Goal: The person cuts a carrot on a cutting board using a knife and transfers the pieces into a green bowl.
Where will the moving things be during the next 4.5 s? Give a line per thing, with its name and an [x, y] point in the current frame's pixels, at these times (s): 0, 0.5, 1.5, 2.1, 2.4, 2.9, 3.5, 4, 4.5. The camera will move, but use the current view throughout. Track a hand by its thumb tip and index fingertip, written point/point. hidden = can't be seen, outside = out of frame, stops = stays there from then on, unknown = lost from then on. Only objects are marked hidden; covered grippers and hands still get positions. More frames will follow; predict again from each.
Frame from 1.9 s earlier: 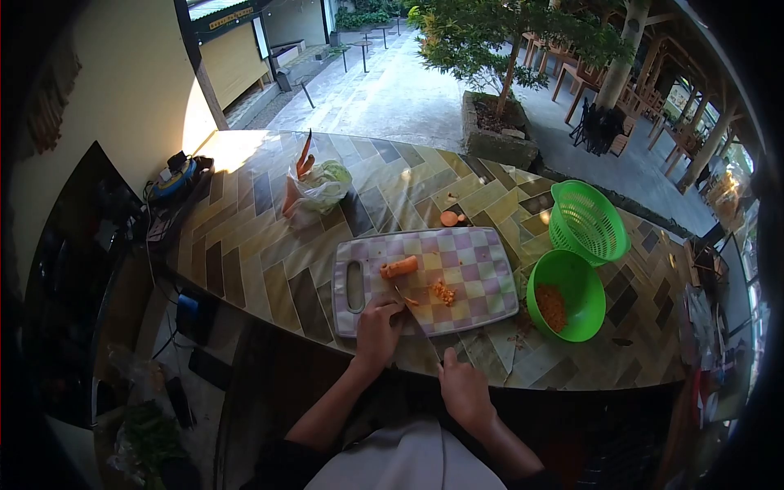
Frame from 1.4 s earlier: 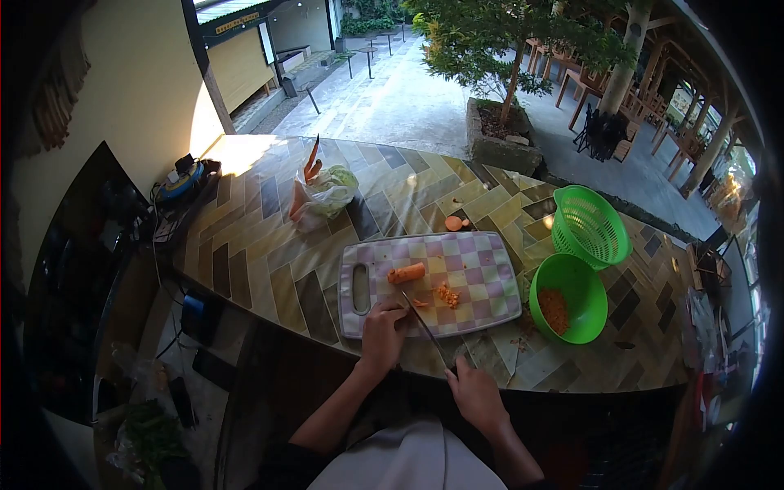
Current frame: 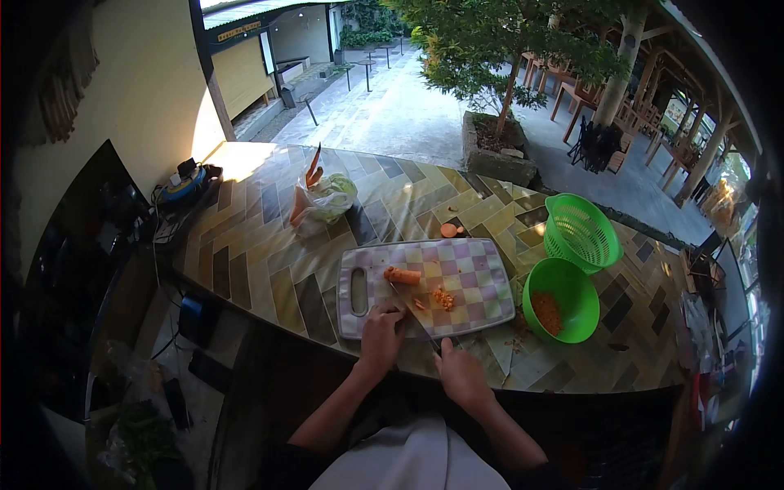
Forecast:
kitchen knife with black handle: [418, 321] [419, 328] [410, 314] [417, 325] [411, 315] [412, 320] [430, 323] [439, 337] [444, 343]
thin-cut carrot strips: [402, 314] [400, 316] [398, 317] [398, 316] [399, 317] [398, 316] [406, 314] [415, 313] [419, 307]
left hand: [404, 323]/[404, 314] [400, 324]/[401, 314] [400, 320]/[398, 314] [398, 321]/[398, 314] [398, 322]/[399, 316] [397, 322]/[395, 314] [401, 320]/[399, 314] [416, 314]/[422, 303] [422, 293]/[424, 287]
right hand: [434, 355]/[446, 354] [435, 365]/[447, 364] [424, 350]/[436, 348] [432, 359]/[443, 357] [428, 350]/[439, 348] [430, 357]/[442, 354] [442, 351]/[452, 348] [453, 364]/[462, 349] [456, 367]/[465, 362]

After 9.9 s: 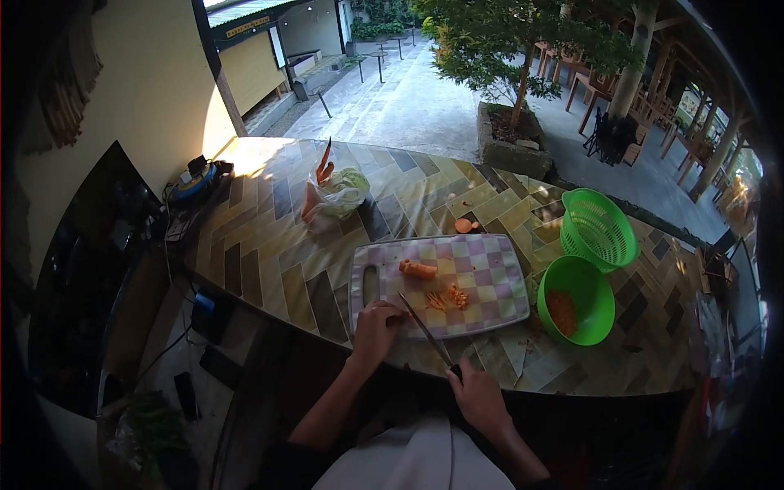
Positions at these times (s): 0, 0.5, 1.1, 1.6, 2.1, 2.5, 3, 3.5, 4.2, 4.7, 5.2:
kitchen knife with black handle: [430, 336] [428, 331] [422, 336] [443, 335] [489, 328] [486, 333] [482, 334] [475, 331] [443, 332] [478, 318] [465, 336]
thin-cut carrot strips: [405, 316] [405, 316] [403, 314] [433, 302] [438, 300] [440, 298] [438, 301] [420, 311] [404, 318] [413, 318] [406, 320]
left hand: [399, 320]/[401, 313] [398, 321]/[402, 313] [400, 320]/[399, 312] [400, 317]/[401, 307] [427, 305]/[438, 295] [429, 302]/[439, 297] [435, 309]/[438, 297] [410, 293]/[416, 282] [396, 327]/[402, 312] [422, 306]/[419, 297] [409, 300]/[410, 295]
right hand: [448, 373]/[460, 374] [445, 368]/[457, 370] [437, 371]/[450, 369] [461, 372]/[478, 364] [493, 370]/[504, 372] [495, 379]/[504, 380] [491, 378]/[499, 379] [485, 375]/[492, 377] [463, 369]/[470, 374] [490, 359]/[493, 372] [486, 375]/[488, 383]

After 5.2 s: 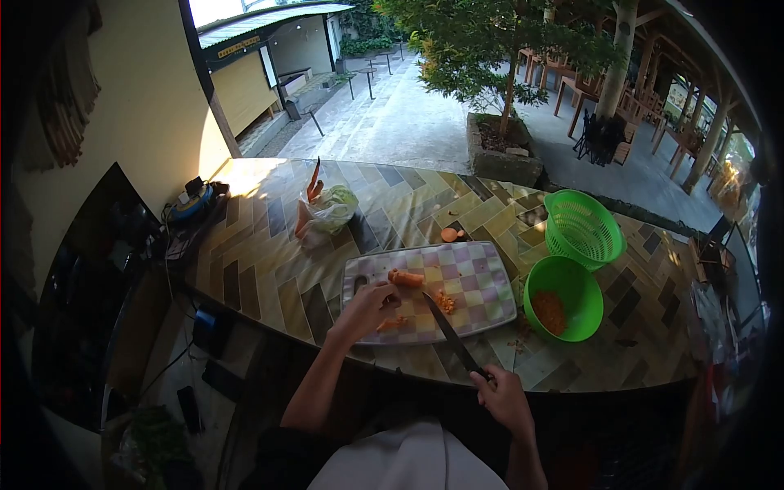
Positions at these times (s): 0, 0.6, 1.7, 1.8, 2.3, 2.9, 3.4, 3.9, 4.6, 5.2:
kitchen knife with black handle: [452, 338] [476, 321] [435, 347] [429, 349] [434, 349] [444, 334] [448, 335] [435, 349] [458, 338] [452, 341]
thin-cut carrot strips: [393, 322] [393, 322] [393, 322] [393, 322] [393, 322] [393, 322] [393, 322] [399, 319] [408, 314] [388, 326]
left hand: [397, 307]/[398, 302] [408, 304]/[412, 299] [391, 301]/[388, 297] [388, 308]/[385, 302] [390, 316]/[389, 310] [383, 312]/[383, 306] [401, 316]/[403, 308] [399, 316]/[403, 309] [421, 309]/[418, 304] [385, 319]/[386, 308]
right hand: [473, 374]/[478, 382] [486, 363]/[487, 375] [459, 379]/[466, 386] [455, 382]/[465, 388] [458, 379]/[467, 383] [459, 364]/[468, 372] [463, 368]/[471, 376] [455, 384]/[465, 386] [474, 374]/[485, 381] [466, 375]/[478, 382]

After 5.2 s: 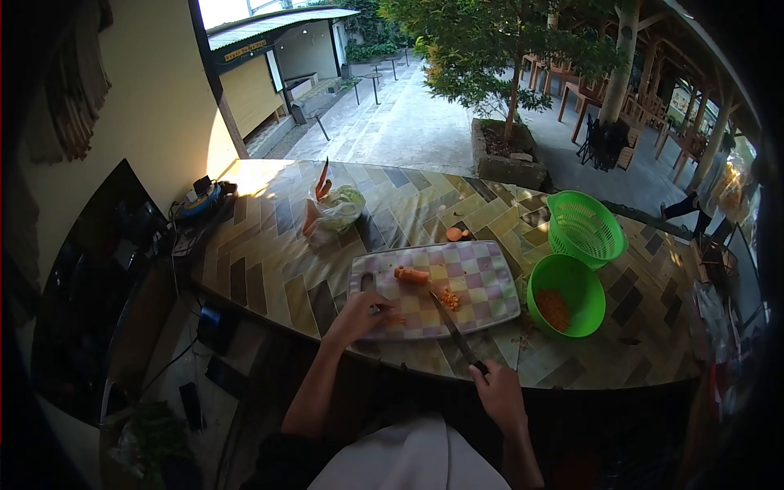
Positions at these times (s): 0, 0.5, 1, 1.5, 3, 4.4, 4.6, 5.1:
kitchen knife with black handle: [457, 336] [447, 340] [444, 342] [442, 340] [442, 347] [439, 339] stops
right hand: [470, 369]/[482, 377] [466, 373]/[474, 379] [464, 375]/[470, 380] [463, 375]/[470, 379] [462, 381]/[469, 384] [458, 374]/[467, 377] stops

